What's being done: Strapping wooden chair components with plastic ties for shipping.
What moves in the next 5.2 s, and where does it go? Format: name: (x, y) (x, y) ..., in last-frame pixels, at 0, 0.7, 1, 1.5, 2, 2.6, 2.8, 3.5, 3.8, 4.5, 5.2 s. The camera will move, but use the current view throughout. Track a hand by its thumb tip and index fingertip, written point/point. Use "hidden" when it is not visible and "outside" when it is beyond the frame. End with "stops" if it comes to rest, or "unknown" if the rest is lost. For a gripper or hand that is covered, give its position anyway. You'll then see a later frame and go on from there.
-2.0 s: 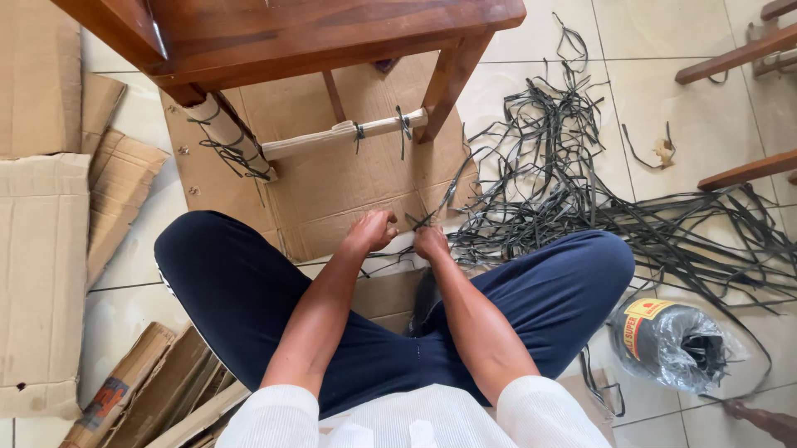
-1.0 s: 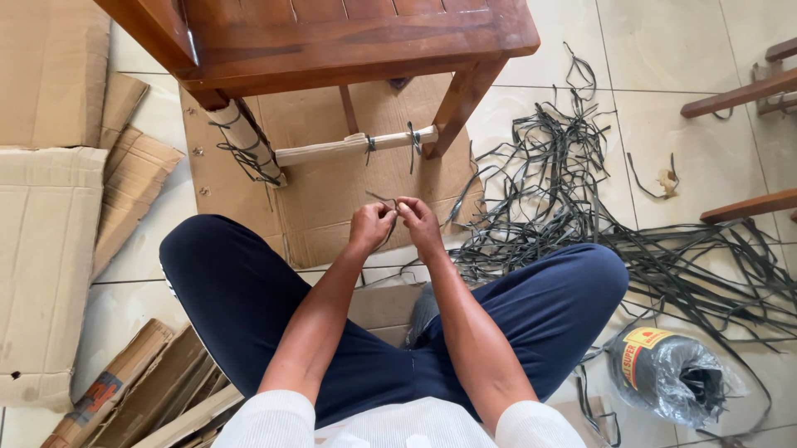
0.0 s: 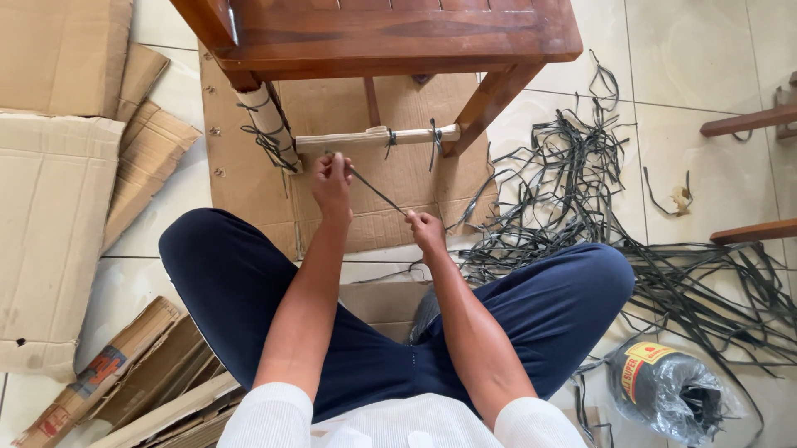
black plastic tie strip: (384, 198) (389, 188) (378, 187) (377, 196) (353, 178) (353, 156) (352, 153) (351, 140) (349, 139) (353, 152) (351, 156)
left hand: (338, 155)/(340, 157) (385, 179)/(384, 181) (360, 158)/(358, 161) (342, 128)/(338, 129) (347, 122)/(334, 149) (351, 125)/(347, 129) (350, 130)/(348, 134) (344, 139)/(343, 135) (342, 135)/(341, 137) (343, 130)/(341, 132) (353, 141)/(352, 140)
right hand: (409, 212)/(406, 221) (396, 192)/(394, 198) (385, 192)/(386, 199) (372, 180)/(370, 183) (362, 150)/(357, 150) (354, 170)/(349, 167) (351, 162)/(348, 166) (347, 116)/(350, 125) (363, 119)/(355, 131) (349, 163)/(350, 148) (355, 166)/(359, 170)

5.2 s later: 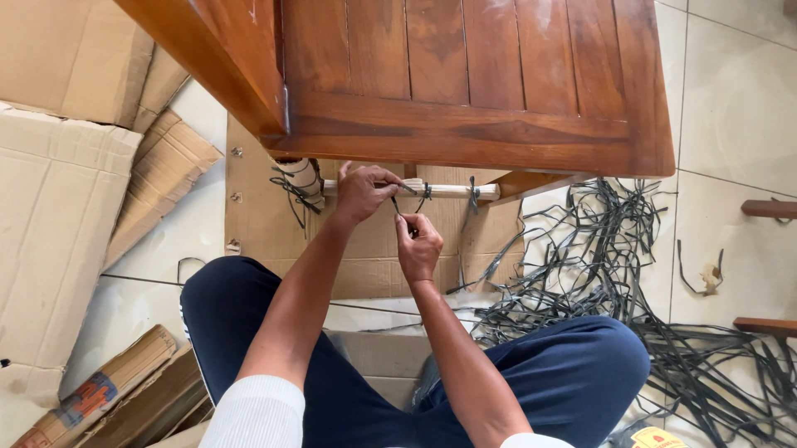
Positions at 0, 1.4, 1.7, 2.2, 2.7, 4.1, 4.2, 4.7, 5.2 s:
black plastic tie strip: (396, 203) (400, 194) (398, 194) stops
left hand: (400, 188)/(398, 184) (396, 189)/(395, 187) (397, 189)/(396, 187) (399, 183)/(396, 182) (386, 170)/(382, 171) (392, 189)/(394, 181) stops
right hand: (400, 216)/(403, 220) (402, 190)/(412, 190) (402, 192)/(403, 189) (407, 186)/(405, 191) (400, 201)/(401, 204) (397, 187)/(398, 189) (397, 187)/(400, 188) (399, 188)/(408, 189) (397, 192)/(399, 188)

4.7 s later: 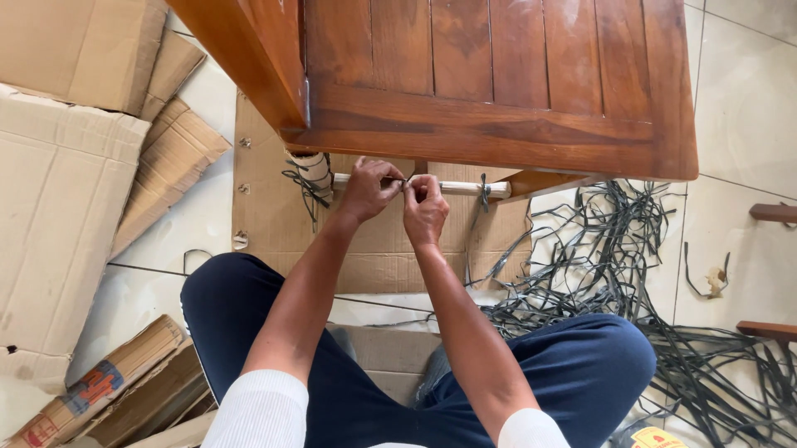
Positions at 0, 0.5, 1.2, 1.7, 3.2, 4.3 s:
black plastic tie strip: hidden hidden hidden hidden (480, 265) (495, 273)
left hand: (400, 184)/(397, 180) (400, 181)/(398, 178) (401, 179)/(395, 179) (401, 173)/(392, 176) (476, 263)/(477, 256) (487, 286)/(485, 272)
right hand: (407, 182)/(415, 183) (405, 186)/(407, 182) (402, 184)/(399, 184) (400, 198)/(401, 200) (481, 272)/(484, 271) (502, 269)/(516, 260)

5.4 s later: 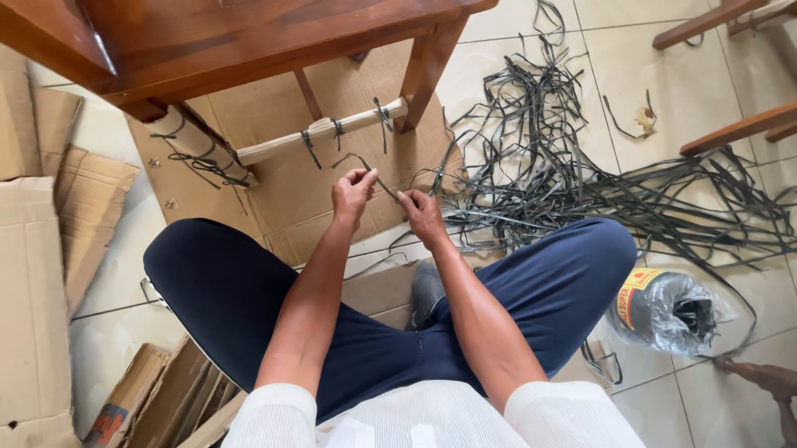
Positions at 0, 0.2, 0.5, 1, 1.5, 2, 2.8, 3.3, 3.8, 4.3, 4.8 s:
black plastic tie strip: (386, 188) (373, 188) (357, 189) (362, 191) (332, 203) (312, 212) (278, 202) (273, 196) (264, 178) (247, 179) (243, 181)
left hand: (375, 171)/(373, 174) (350, 166)/(351, 169) (318, 163)/(320, 166) (358, 188)/(355, 189) (317, 186)/(314, 191) (263, 169)/(253, 147) (252, 149)/(250, 144) (247, 149)/(244, 148) (237, 148)/(229, 145) (229, 160)/(223, 158) (233, 162)/(227, 162)
right hand: (399, 194)/(397, 203) (392, 198)/(392, 207) (386, 200)/(386, 213) (368, 196)/(368, 188) (336, 204)/(337, 209) (303, 202)/(308, 209) (278, 174)/(272, 172) (271, 176)/(269, 173) (273, 186)/(271, 183) (260, 190)/(262, 190) (251, 195)/(258, 194)

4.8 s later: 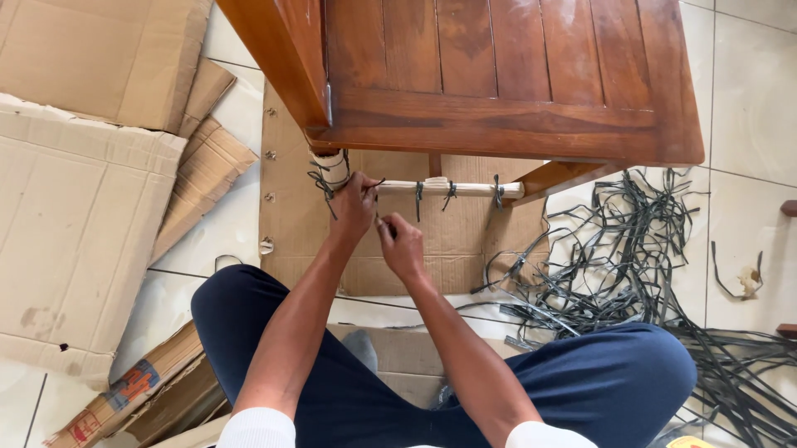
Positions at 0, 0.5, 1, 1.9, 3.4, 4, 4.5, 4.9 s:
black plastic tie strip: (376, 207) (387, 181) (389, 193) (385, 192) (376, 193) stops
left hand: (375, 186)/(370, 184) (384, 198)/(384, 194) (384, 199)/(386, 186) (385, 188)/(378, 185) (376, 196)/(371, 200) (377, 202)/(368, 192) (373, 196)/(372, 191) (376, 189)/(374, 186)
right hand: (379, 222)/(382, 222) (395, 158)/(389, 166) (415, 195)/(400, 204) (382, 201)/(374, 199) (386, 208)/(381, 210) (377, 187)/(379, 197) (386, 189)/(383, 192) (378, 192)/(378, 188)

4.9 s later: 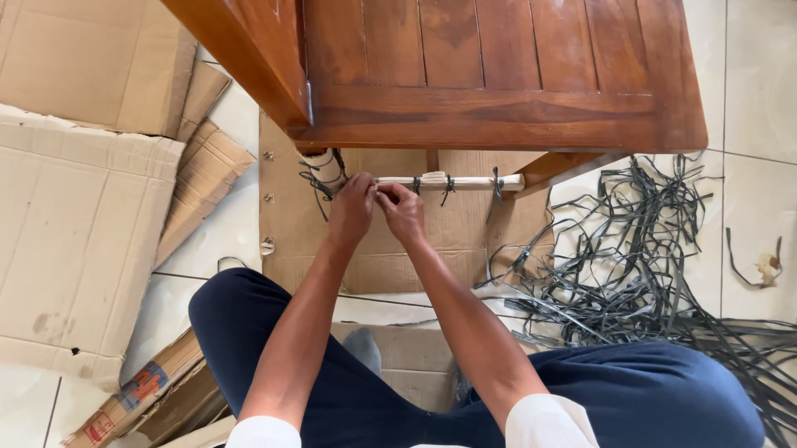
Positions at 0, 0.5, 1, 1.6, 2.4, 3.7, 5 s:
left hand: (373, 187)/(371, 185) (368, 189)/(374, 162) (371, 189)/(372, 184) (373, 187)/(372, 182) (365, 192)/(358, 189) (366, 179)/(364, 178) (362, 190)/(366, 177)
right hand: (376, 191)/(376, 186) (376, 189)/(376, 189) (382, 188)/(385, 186) (379, 189)/(377, 183) (381, 193)/(377, 188) (376, 205)/(374, 206) (372, 190)/(375, 186)

